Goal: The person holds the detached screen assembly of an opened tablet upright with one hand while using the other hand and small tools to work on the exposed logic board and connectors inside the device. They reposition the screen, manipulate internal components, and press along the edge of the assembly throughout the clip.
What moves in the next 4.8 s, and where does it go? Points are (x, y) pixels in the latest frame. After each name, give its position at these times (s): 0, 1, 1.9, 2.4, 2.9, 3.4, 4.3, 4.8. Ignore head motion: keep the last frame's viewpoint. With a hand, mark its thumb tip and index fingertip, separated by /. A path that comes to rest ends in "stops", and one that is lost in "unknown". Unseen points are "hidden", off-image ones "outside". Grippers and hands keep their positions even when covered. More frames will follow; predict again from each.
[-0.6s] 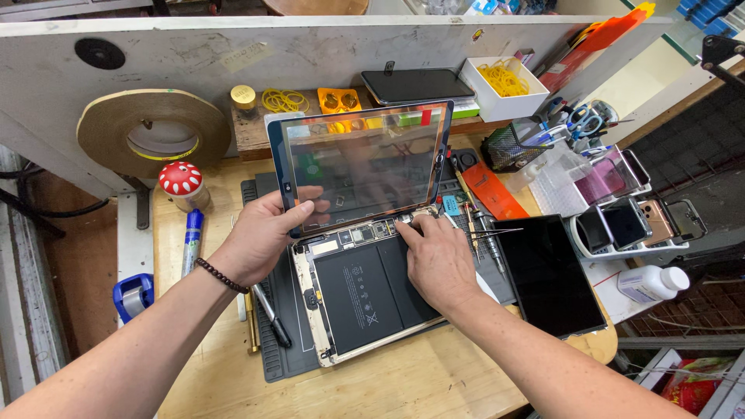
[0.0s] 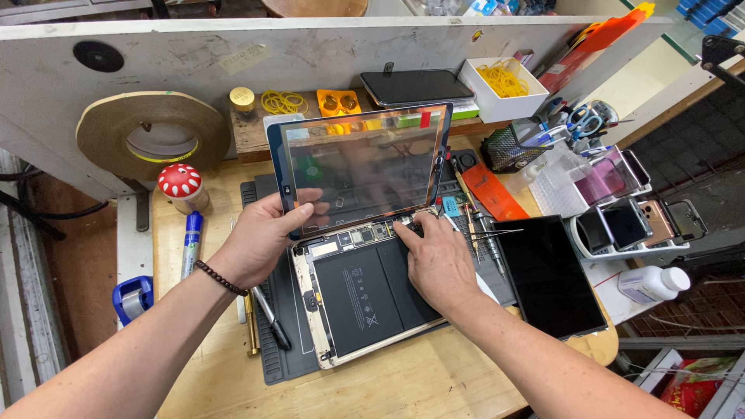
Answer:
tablet glass screen assembly: (361, 169) (357, 167) (359, 168) (360, 172) (362, 170) (353, 169) (350, 162) (346, 160)
opened tablet body with battery: (375, 290) (375, 290) (375, 290) (375, 290) (375, 290) (375, 290) (370, 276) (370, 275)
left hand: (308, 206)/(321, 194) (307, 205)/(320, 191) (305, 208)/(318, 195) (306, 208)/(318, 196) (307, 208)/(319, 194) (305, 213)/(316, 191) (299, 204)/(309, 187) (299, 203)/(306, 186)
right hand: (416, 249)/(398, 224) (411, 248)/(401, 225) (408, 246)/(397, 225) (408, 246)/(394, 224) (408, 253)/(401, 229) (414, 229)/(418, 218) (443, 252)/(437, 253) (439, 249)/(433, 252)

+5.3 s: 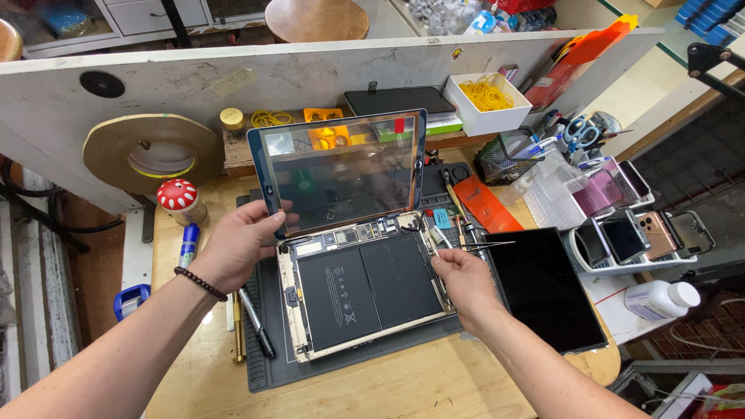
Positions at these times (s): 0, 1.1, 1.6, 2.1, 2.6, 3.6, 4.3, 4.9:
left hand: (280, 215)/(290, 207) (288, 222)/(294, 213) (287, 230)/(295, 219) (292, 238)/(293, 226) (302, 236)/(303, 226) (378, 250)/(380, 237) (384, 256)/(374, 238) (384, 260)/(378, 243)
right hand: (434, 259)/(431, 258) (432, 230)/(440, 218) (417, 215)/(412, 199) (421, 226)/(422, 215) (395, 231)/(397, 225) (392, 231)/(398, 230) (400, 240)/(394, 225) (398, 241)/(390, 230)

